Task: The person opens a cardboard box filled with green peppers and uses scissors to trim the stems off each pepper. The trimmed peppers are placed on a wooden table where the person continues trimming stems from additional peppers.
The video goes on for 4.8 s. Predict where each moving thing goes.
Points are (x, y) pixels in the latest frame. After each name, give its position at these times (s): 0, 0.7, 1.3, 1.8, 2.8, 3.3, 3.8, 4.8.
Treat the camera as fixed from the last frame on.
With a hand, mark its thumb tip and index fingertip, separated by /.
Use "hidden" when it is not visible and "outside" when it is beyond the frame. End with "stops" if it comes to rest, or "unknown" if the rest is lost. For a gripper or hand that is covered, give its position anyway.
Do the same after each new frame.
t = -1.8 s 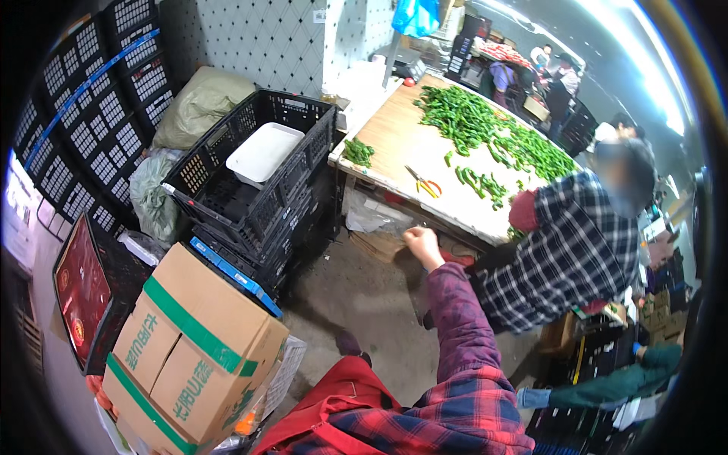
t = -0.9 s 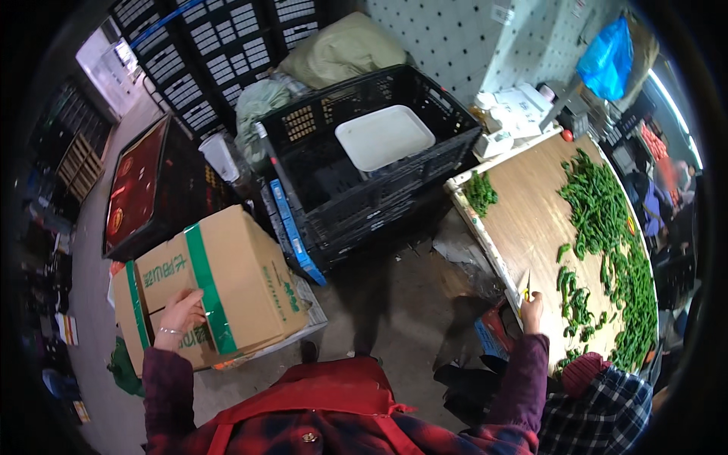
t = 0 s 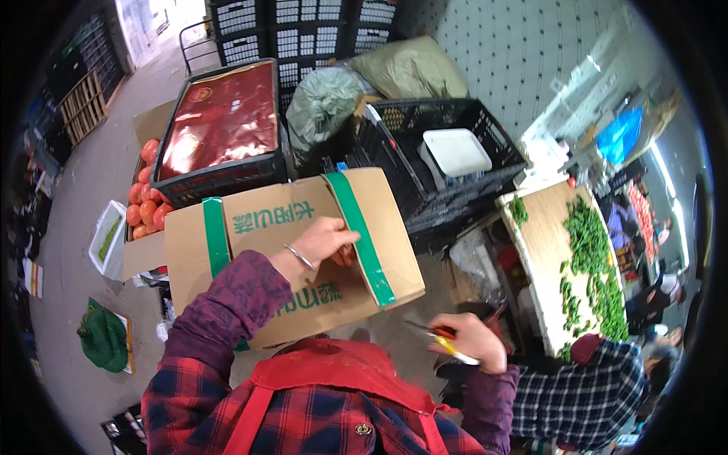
scissors with red and yellow handles: (440, 338) (392, 163) (342, 166) (266, 189) (243, 199) (278, 314) (264, 327) (342, 251)
cardboard box of green peppers: (290, 256) (296, 274) (298, 269) (279, 265) (270, 262) (256, 265) (221, 277) (273, 262)
left hand: (358, 235)/(356, 242) (371, 283)/(371, 258) (371, 276)/(356, 273) (256, 301)/(238, 302) (249, 300)/(235, 300) (244, 289)/(231, 289) (181, 279)/(174, 276) (196, 283)/(200, 275)
right hand: (431, 350)/(433, 331) (405, 169)/(391, 157) (353, 170)/(339, 162) (280, 194)/(275, 184) (257, 196)/(254, 194) (308, 311)/(284, 304) (288, 324)/(277, 318) (353, 252)/(356, 241)

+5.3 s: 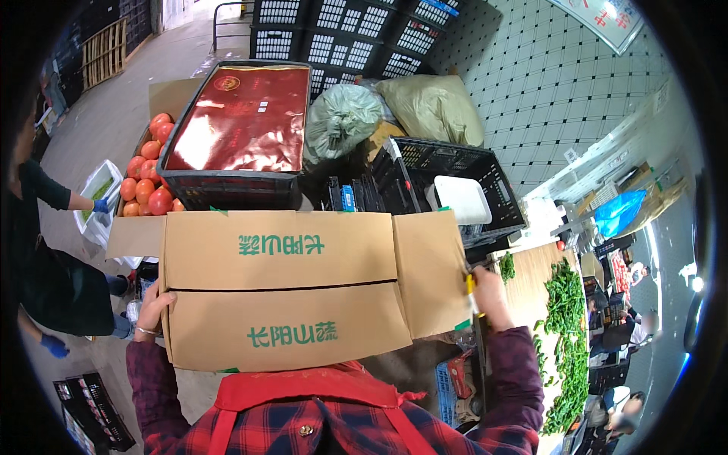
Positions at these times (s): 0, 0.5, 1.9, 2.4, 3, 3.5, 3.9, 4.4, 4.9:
scissors with red and yellow handles: (470, 284) (420, 305) (418, 213) (396, 201) (349, 217) (346, 269) (427, 328) (421, 385) (373, 361)
cardboard box of green peppers: (290, 288) (281, 292) (278, 277) (276, 283) (272, 292) (264, 265) (278, 294) (281, 294) (278, 283)
left hand: (171, 296)/(178, 277) (167, 300)/(169, 281) (171, 179)/(181, 178) (187, 180)/(195, 187) (198, 218)/(192, 202) (189, 208)/(176, 205) (214, 211)/(194, 207) (213, 208)/(196, 199) (244, 360)/(230, 342)
right hand: (469, 280)/(475, 278) (415, 304)/(415, 307) (417, 191)/(412, 197) (382, 191)/(384, 176) (332, 216)/(337, 212) (349, 274)/(346, 261) (421, 330)/(427, 316) (409, 384)/(421, 380) (365, 353)/(375, 351)

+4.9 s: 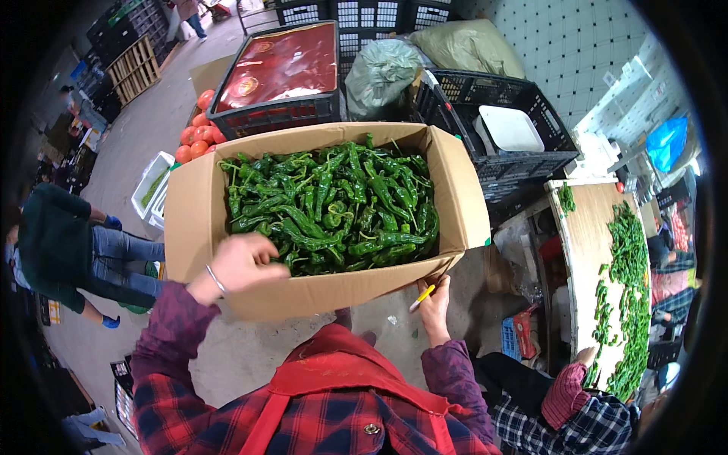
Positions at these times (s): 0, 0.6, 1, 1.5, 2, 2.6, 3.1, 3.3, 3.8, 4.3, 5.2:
scissors with red and yellow handles: (429, 290) (433, 295) (431, 300) (433, 306) (445, 307) (483, 281) (386, 244) (292, 270) (235, 274) (206, 199) (168, 235)
long green pepper: hidden hidden hidden hidden (362, 220) (297, 210) (164, 340) (160, 360) (160, 368) (144, 327) (126, 314)
left hand: (282, 271)/(271, 256) (287, 298)/(281, 283) (346, 227)/(346, 226) (375, 231)/(366, 223) (360, 230)/(362, 222) (297, 225)/(286, 217) (163, 345)/(155, 342) (162, 362)/(156, 360) (160, 372)/(154, 371) (145, 333)/(140, 332) (127, 319)/(124, 315)
right hand: (420, 280)/(430, 279) (422, 287)/(431, 275) (423, 289)/(430, 284) (420, 298)/(425, 293) (429, 307)/(435, 303) (474, 283)/(466, 279) (369, 258)/(372, 248) (280, 276)/(284, 271) (228, 291)/(234, 275) (201, 208)/(210, 200) (165, 245)/(174, 233)

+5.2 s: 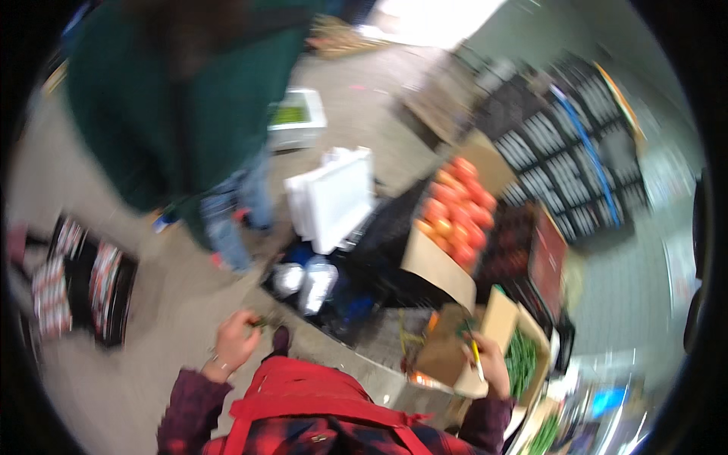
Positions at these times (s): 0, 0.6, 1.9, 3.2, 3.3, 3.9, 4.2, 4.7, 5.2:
scissors with red and yellow handles: (474, 347) (500, 425) (501, 440) (554, 377) (553, 376) (562, 364) (556, 360) (559, 376) (530, 378)
cardboard box of green peppers: (495, 353) (495, 353) (495, 353) (495, 353) (495, 353) (495, 353) (495, 353) (463, 361) (463, 350)
long green pepper: (260, 323) (349, 329) (578, 379) (563, 279) (562, 269) hidden hidden hidden hidden
left hand: (258, 330)/(256, 321) (339, 327)/(344, 318) (583, 375)/(588, 371) (567, 271)/(569, 267) (567, 261)/(568, 258) (577, 288)/(577, 282) (546, 390)/(545, 387) (506, 400)/(506, 401) (516, 399)/(512, 395)
right hand: (465, 351)/(468, 340) (497, 422)/(495, 414) (501, 441)/(499, 435) (552, 381)/(550, 377) (552, 381)/(550, 377) (562, 372)/(557, 369) (554, 364)/(550, 361) (557, 380)/(556, 377) (531, 373)/(523, 385)

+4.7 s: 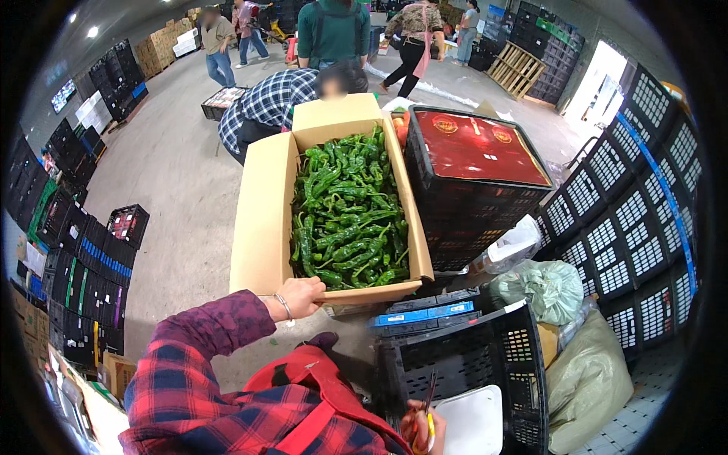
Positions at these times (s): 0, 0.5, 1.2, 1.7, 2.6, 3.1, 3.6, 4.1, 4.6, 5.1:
scissors with red and yellow handles: (427, 414) (358, 248) (347, 246) (326, 244) (329, 243) (347, 232) (347, 221) (355, 241) (356, 250) (362, 251)
cardboard box of green peppers: (345, 210) (353, 210) (354, 219) stops
left hand: (319, 304)/(317, 294) (327, 324)/(331, 308) (319, 321)/(329, 312) (324, 321)/(331, 312) (329, 327)/(335, 312) (328, 325)/(338, 307) stops
right hand: (412, 419)/(418, 407) (362, 228)/(342, 250) (346, 229)/(334, 247) (327, 225)/(316, 243) (315, 234)/(332, 251) (332, 228)/(352, 247) (330, 217)/(346, 235) (339, 235)/(346, 256) (342, 237)/(349, 260) (347, 242)/(358, 264)

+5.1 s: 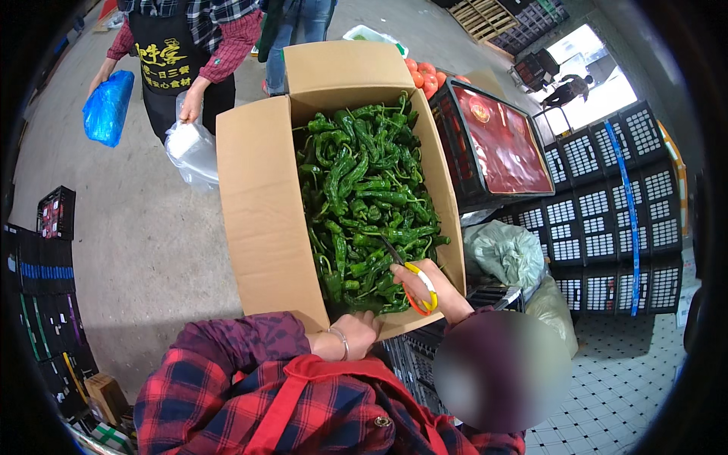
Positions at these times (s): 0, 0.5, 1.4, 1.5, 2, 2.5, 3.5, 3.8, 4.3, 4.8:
scissors with red and yellow handles: (409, 275) (446, 290) (446, 266) (441, 256) (434, 242) (432, 217) (362, 242) (363, 238) (383, 273) (366, 291)
right hand: (394, 268)/(400, 285) (432, 289)/(446, 299) (435, 256)/(436, 277) (432, 246)/(429, 264) (421, 234)/(421, 252) (436, 215)/(441, 220) (348, 246)/(373, 257) (347, 241)/(370, 253) (369, 275)/(384, 277) (354, 295)/(376, 289)

